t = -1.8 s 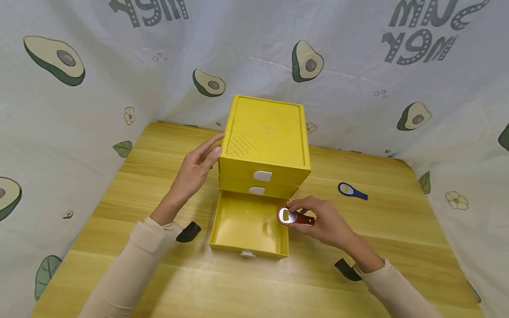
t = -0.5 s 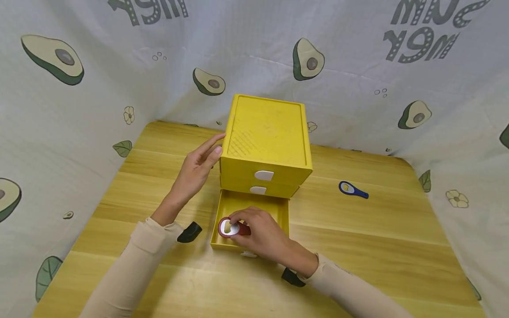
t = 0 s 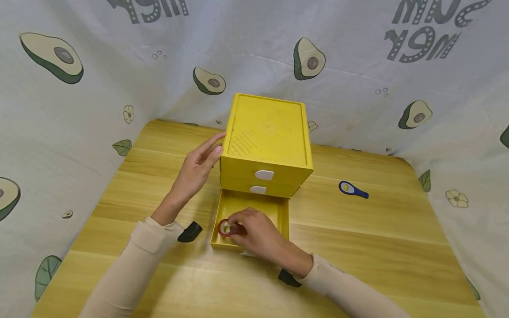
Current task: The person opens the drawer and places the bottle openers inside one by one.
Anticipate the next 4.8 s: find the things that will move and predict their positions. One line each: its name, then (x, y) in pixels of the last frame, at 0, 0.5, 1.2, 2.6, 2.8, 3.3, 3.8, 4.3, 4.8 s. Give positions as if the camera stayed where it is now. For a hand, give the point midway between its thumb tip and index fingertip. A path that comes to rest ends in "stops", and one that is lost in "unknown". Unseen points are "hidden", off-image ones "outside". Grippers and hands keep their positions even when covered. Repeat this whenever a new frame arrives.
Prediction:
right hand: (237, 232) (243, 231) (275, 220) (350, 189) (357, 186) (356, 183) (354, 186) stops

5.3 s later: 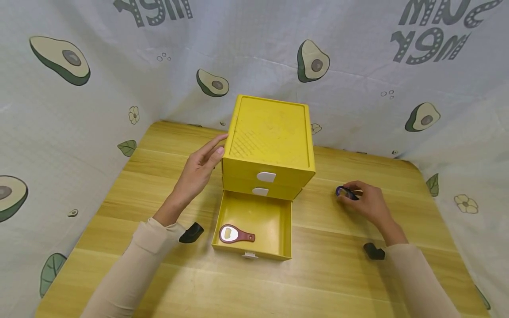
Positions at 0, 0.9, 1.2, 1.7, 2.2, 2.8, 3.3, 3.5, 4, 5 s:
blue bottle opener: (346, 193) (316, 206) (303, 213) (281, 219) (267, 223) (263, 222) (264, 225) (264, 220) stops
right hand: (352, 193) (319, 208) (306, 216) (283, 222) (269, 226) (269, 221) (276, 230) (274, 241) (264, 271) (265, 263)

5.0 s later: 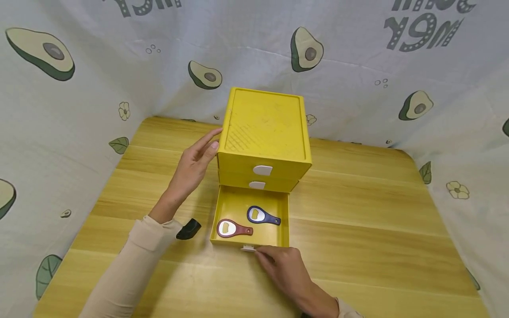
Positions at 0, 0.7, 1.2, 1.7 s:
yellow drawer with white handle: (251, 221) (252, 208) (253, 200) (253, 194)
right hand: (264, 256) (266, 234) (267, 216) (268, 202)

